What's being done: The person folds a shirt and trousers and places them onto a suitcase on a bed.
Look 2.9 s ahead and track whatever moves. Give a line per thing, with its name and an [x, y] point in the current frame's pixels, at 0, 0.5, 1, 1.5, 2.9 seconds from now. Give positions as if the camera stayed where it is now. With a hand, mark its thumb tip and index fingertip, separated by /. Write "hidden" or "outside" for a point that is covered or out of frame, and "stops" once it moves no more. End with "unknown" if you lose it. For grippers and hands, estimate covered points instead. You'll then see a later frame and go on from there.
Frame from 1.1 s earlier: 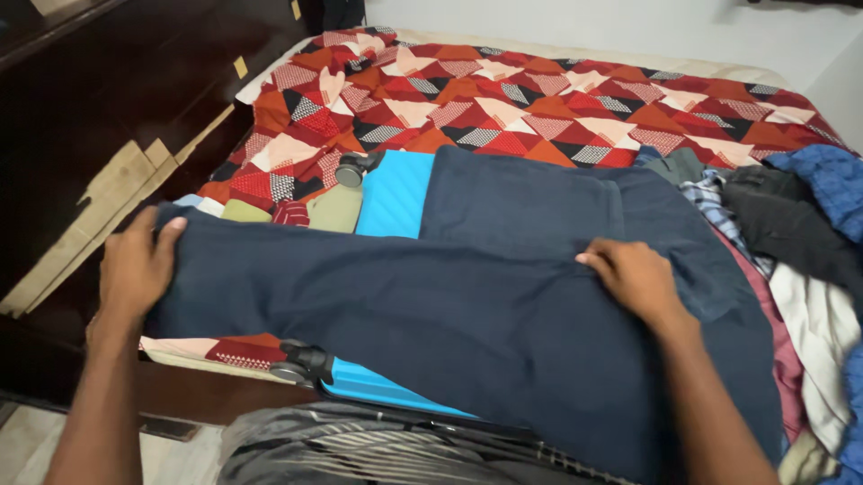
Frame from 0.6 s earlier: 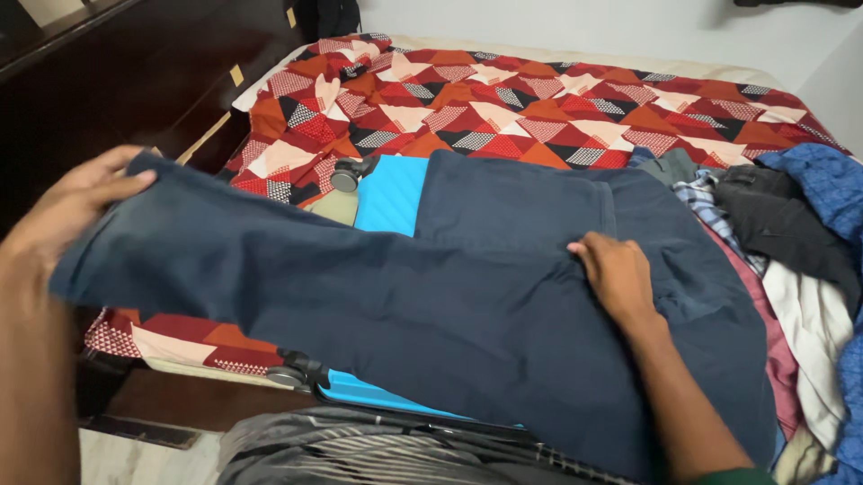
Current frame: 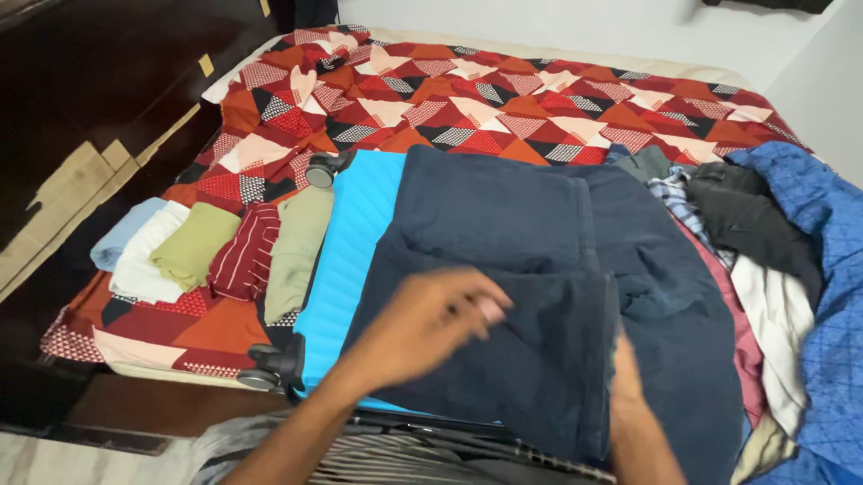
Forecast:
navy blue trousers: [546, 290] [556, 300] [551, 302] [549, 302] [477, 308]
left hand: [495, 310]/[505, 302] [402, 260]/[412, 244] [418, 236]/[416, 243] [410, 256]/[390, 258] [290, 243]/[274, 241]
right hand: [603, 306]/[542, 299] [569, 341]/[585, 306] [616, 325]/[621, 309] [592, 322]/[613, 288] [645, 308]/[675, 275]

